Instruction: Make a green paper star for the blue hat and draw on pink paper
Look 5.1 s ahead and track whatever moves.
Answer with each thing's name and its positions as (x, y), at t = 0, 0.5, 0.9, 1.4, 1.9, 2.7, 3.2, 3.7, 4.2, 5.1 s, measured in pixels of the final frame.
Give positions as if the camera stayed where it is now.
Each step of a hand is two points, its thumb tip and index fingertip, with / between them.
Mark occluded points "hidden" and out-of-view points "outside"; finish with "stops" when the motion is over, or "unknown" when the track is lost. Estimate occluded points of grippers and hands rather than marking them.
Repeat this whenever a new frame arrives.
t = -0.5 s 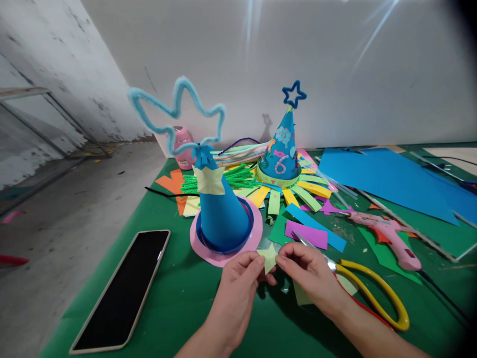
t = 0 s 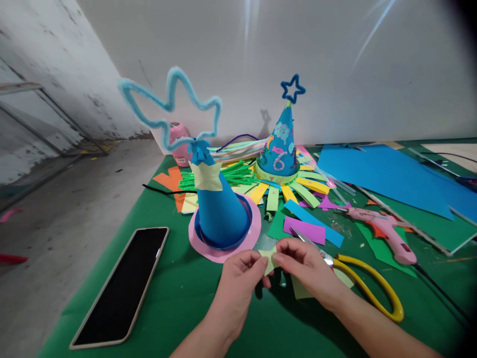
left hand: (270, 258)/(271, 271) (274, 260)/(268, 270) (271, 258)/(261, 271) (270, 260)/(259, 272) (269, 260)/(258, 272) (269, 258)/(265, 272) (270, 260)/(266, 271) (271, 260)/(262, 271) (266, 253)/(264, 268) (268, 258)/(262, 266)
right hand: (275, 251)/(278, 261) (276, 253)/(282, 269) (279, 247)/(278, 265) (278, 247)/(278, 264) (278, 247)/(277, 264) (273, 259)/(282, 271) (275, 257)/(284, 270) (280, 246)/(281, 268) (274, 260)/(284, 273) (283, 248)/(279, 258)

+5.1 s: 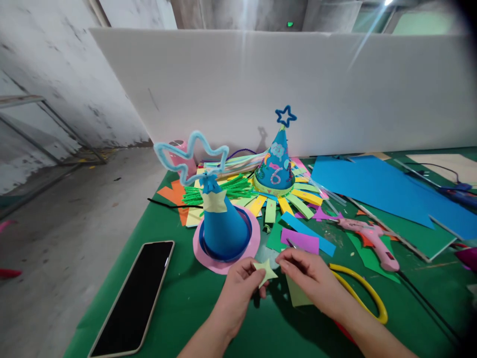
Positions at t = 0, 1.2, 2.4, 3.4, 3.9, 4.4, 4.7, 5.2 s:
small light green paper star: (265, 271) (269, 269) (267, 274) (267, 270) (273, 279) (237, 236) (241, 229) (244, 228)
pink hot glue gun: (368, 234) (368, 234) (368, 234) (368, 234) (370, 235) (398, 224) (342, 222) (324, 227)
left hand: (268, 270)/(263, 278) (269, 269)/(264, 279) (270, 271)/(262, 280) (270, 266)/(263, 279) (273, 278)/(269, 291) (227, 239)/(233, 237) (231, 231)/(236, 230) (235, 230)/(239, 228)
right hand: (281, 261)/(278, 270) (276, 259)/(281, 279) (297, 256)/(293, 264) (361, 245)/(360, 240) (375, 251)/(381, 252) (386, 245)/(386, 235) (347, 243)/(338, 233) (331, 245)/(322, 243)

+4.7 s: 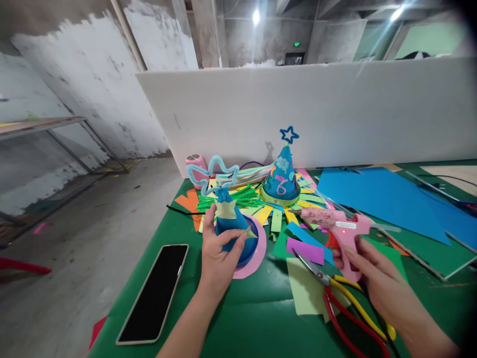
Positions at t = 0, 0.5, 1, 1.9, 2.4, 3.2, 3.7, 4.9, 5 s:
small light green paper star: (249, 234) (252, 233) (244, 235) (258, 226) (255, 219) (252, 227) (252, 222) (249, 242) (248, 241)
blue cone hat with pink brim: (232, 227) (235, 226) (232, 229) (237, 222) (236, 221) (233, 223) (233, 222) (237, 219) (237, 219)
pink hot glue gun: (341, 231) (324, 234) (321, 236) (320, 235) (317, 233) (303, 238) (303, 238) (261, 252) (258, 253)
left hand: (241, 235)/(245, 234) (244, 234)/(247, 233) (238, 235)/(240, 234) (252, 229)/(254, 226) (253, 225)/(255, 222) (246, 232)/(248, 230) (247, 228)/(249, 224) (241, 242)/(246, 241) (242, 241)/(247, 241)
right hand: (345, 250)/(339, 241) (330, 252)/(323, 250) (327, 254)/(322, 258) (325, 256)/(319, 257) (321, 258)/(315, 255) (310, 258)/(303, 260) (309, 261)/(304, 262) (276, 279)/(276, 258) (275, 280)/(275, 258)

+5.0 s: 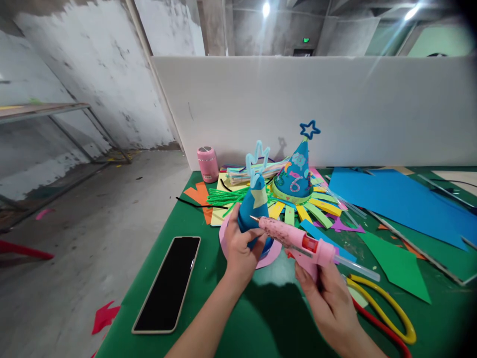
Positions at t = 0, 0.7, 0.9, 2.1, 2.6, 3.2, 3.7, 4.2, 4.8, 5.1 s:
small light green paper star: (267, 235) (270, 236) (270, 235) (265, 236) (268, 236) (269, 236) (265, 236) (264, 236) (255, 246) (253, 253)
pink hot glue gun: (300, 245) (300, 245) (298, 245) (295, 245) (298, 241) (306, 241) (380, 229) (381, 237) (383, 252) (383, 252)
left hand: (261, 234)/(265, 235) (263, 236)/(268, 235) (262, 236)/(268, 235) (261, 236)/(267, 235) (262, 235)/(267, 235) (261, 236)/(267, 235) (258, 236)/(262, 237) (255, 235)/(260, 238) (250, 247)/(255, 251) (246, 248)/(249, 266)
right hand: (300, 274)/(298, 252) (299, 271)/(297, 255) (298, 271)/(297, 255) (297, 271)/(293, 253) (298, 267)/(296, 250) (306, 265)/(302, 254) (362, 246)/(366, 242) unknown

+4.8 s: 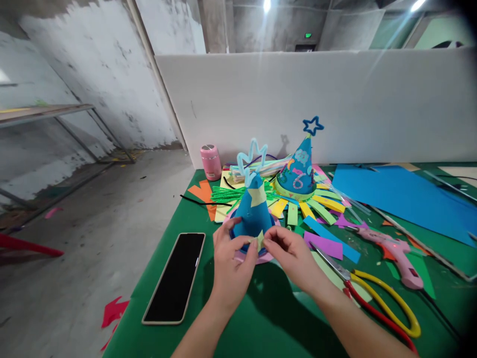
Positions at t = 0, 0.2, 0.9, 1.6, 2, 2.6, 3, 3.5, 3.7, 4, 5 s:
small light green paper star: (259, 241) (257, 247) (248, 221) (248, 212) (249, 211) (249, 210) (251, 211) (253, 212) stops
left hand: (254, 242)/(259, 245) (251, 242)/(253, 259) (245, 225)/(245, 225) (246, 215)/(244, 219) (247, 214)/(245, 219) (248, 214)/(244, 217) (248, 213)/(242, 210) (250, 211)/(246, 214) (251, 211)/(248, 214) (251, 211)/(249, 213) (251, 212)/(247, 201)
right hand: (265, 241)/(267, 249) (263, 243)/(267, 251) (256, 225)/(255, 228) (256, 217)/(257, 222) (256, 214)/(259, 222) (256, 214)/(265, 219) (258, 213)/(272, 197) (261, 214)/(274, 189) (261, 214)/(270, 193) stops

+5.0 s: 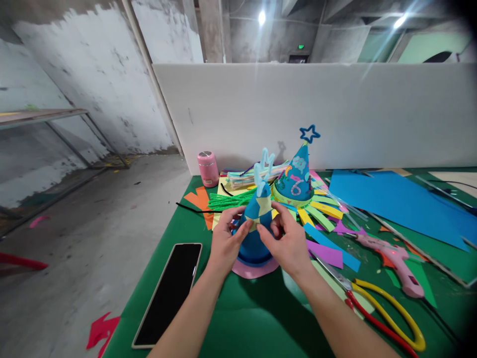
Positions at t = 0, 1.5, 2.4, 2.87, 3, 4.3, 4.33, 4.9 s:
left hand: (251, 222)/(246, 210) (249, 220)/(245, 211) (252, 229)/(247, 208) (251, 229)/(246, 209) (251, 230)/(246, 209) (251, 234)/(246, 208) (251, 234)/(246, 208) (268, 248)/(231, 215)
right hand: (262, 226)/(268, 204) (264, 226)/(265, 203) (254, 222)/(266, 207) (254, 223)/(266, 207) (254, 223)/(265, 207) (253, 226)/(265, 207) (253, 228)/(266, 207) (365, 257)/(369, 237)

